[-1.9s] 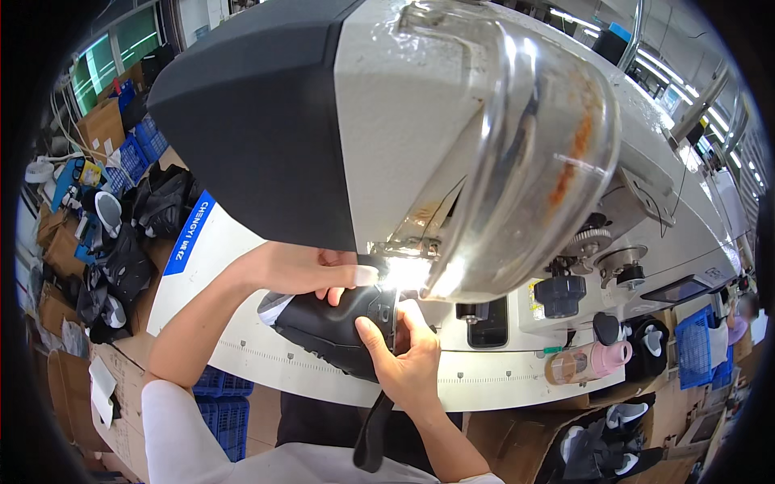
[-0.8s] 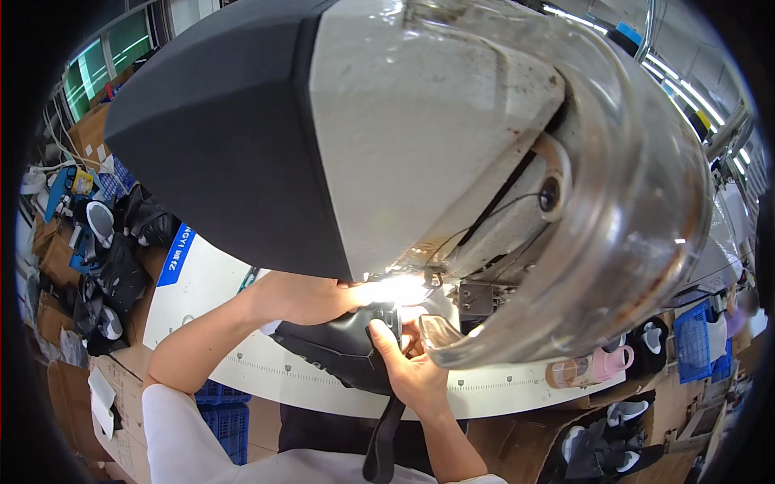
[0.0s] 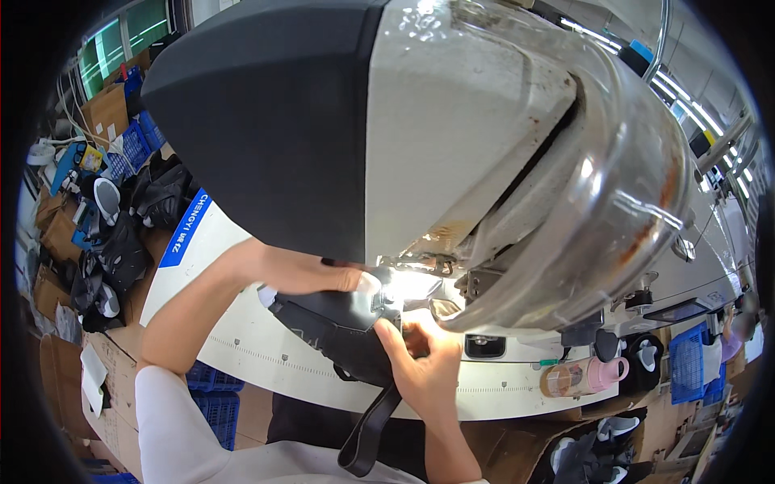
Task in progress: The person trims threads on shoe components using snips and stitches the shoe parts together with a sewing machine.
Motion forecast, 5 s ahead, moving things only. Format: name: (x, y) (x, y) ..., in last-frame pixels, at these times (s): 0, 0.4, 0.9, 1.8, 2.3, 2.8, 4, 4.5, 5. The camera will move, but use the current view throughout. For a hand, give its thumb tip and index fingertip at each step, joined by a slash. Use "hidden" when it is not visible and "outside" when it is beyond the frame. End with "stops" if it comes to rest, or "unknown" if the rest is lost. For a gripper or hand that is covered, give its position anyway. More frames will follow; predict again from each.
black shoe upper with strap: (341, 328) (365, 350) (355, 341) (343, 319) (345, 316) (380, 328) (370, 304) (373, 316) (356, 310)
left hand: (367, 282)/(356, 273) (361, 318)/(328, 311) (378, 294)/(348, 296) (366, 247)/(361, 238) (359, 234)/(360, 216) (362, 353)/(360, 309) (366, 385)/(382, 326) (364, 348)/(359, 331) (346, 338)/(342, 305)
right hand: (379, 329)/(392, 332) (377, 356)/(395, 346) (385, 351)/(394, 337) (379, 327)/(390, 323) (381, 314)/(397, 311) (461, 321)/(454, 301) (428, 319)/(424, 315) (436, 279)/(436, 277) (438, 287)/(429, 279)

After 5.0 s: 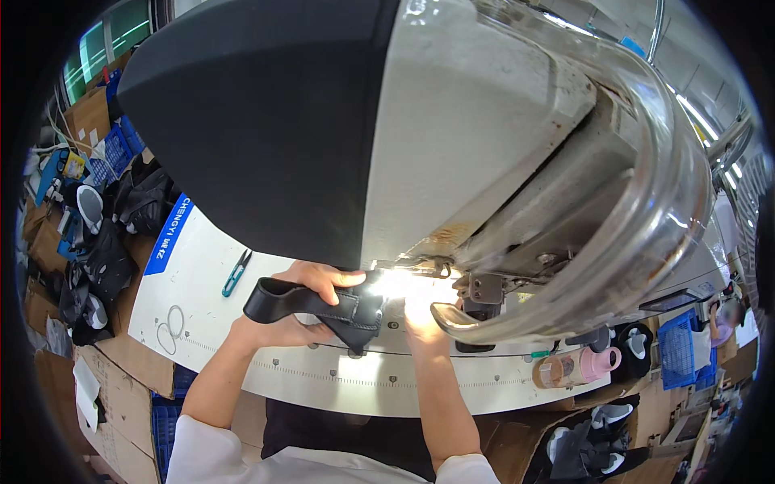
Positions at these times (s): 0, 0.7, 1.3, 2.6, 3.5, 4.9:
black shoe upper with strap: (345, 311) (334, 298) (351, 303) (343, 295) (348, 295) (358, 314)
left hand: (337, 340)/(331, 307) (390, 349)/(390, 332) (366, 345)/(371, 324) (335, 300)/(332, 277) (335, 301)/(337, 271) (339, 323)/(344, 308)
right hand: (427, 284)/(417, 276) (437, 269)/(433, 267) (424, 277)/(418, 275) (418, 281)/(414, 285) (406, 289)/(404, 290) (408, 302)/(411, 295)

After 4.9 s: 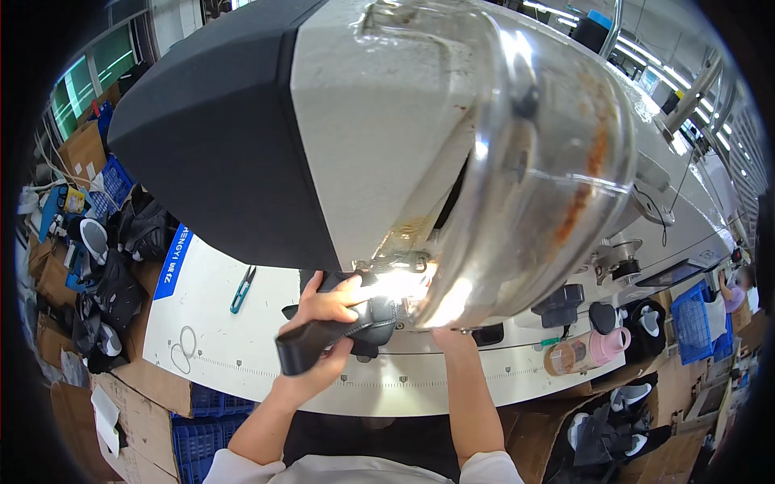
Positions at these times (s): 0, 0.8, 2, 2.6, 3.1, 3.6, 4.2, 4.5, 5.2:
black shoe upper with strap: (363, 318) (353, 307) (348, 304) (259, 314) (301, 420) (366, 352) (362, 357) (361, 354) (356, 346)
left hand: (343, 328)/(345, 312) (344, 310)/(336, 287) (336, 296)/(336, 273) (211, 299)/(191, 258) (239, 292)/(281, 293) (351, 261)/(357, 252) (352, 272)/(351, 262) (349, 262)/(351, 256) (349, 243)/(354, 234)
right hand: (413, 302)/(415, 295) (397, 302)/(397, 296) (424, 293)/(426, 284) (330, 360)/(322, 343) (317, 396)/(321, 383) (397, 325)/(398, 316) (398, 328)/(397, 312) (392, 325)/(398, 312) (390, 319)/(400, 312)

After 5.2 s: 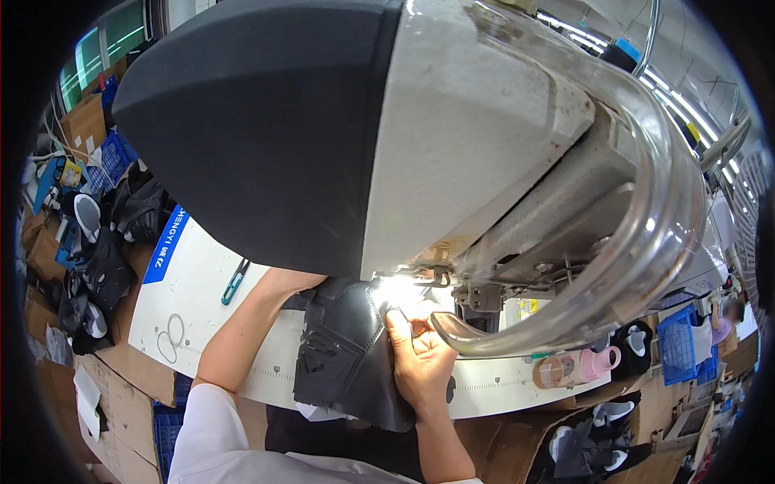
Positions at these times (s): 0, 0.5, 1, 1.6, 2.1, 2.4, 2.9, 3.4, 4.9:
black shoe upper with strap: (351, 348) (352, 344) (355, 382) (354, 386) (352, 382) (352, 381) (349, 383) (349, 402) (369, 417)
teal thread snips: (235, 282) (238, 265) (217, 358) (248, 408) (261, 419) (261, 418) (262, 422) (263, 345) (348, 379)
left hand: (351, 242)/(356, 234) (245, 258)/(244, 245) (230, 364)/(226, 344) (254, 410)/(252, 397) (262, 423)/(260, 413) (260, 425)/(253, 415) (262, 428)/(254, 418) (267, 345)/(278, 328) (350, 378)/(350, 366)
right hand: (388, 323)/(398, 317) (383, 320)/(389, 318) (321, 436)/(320, 416) (318, 438)/(311, 420) (320, 438)/(312, 423) (322, 438)/(313, 423) (320, 433)/(321, 433) (357, 472)/(339, 456) (393, 409)/(432, 376)

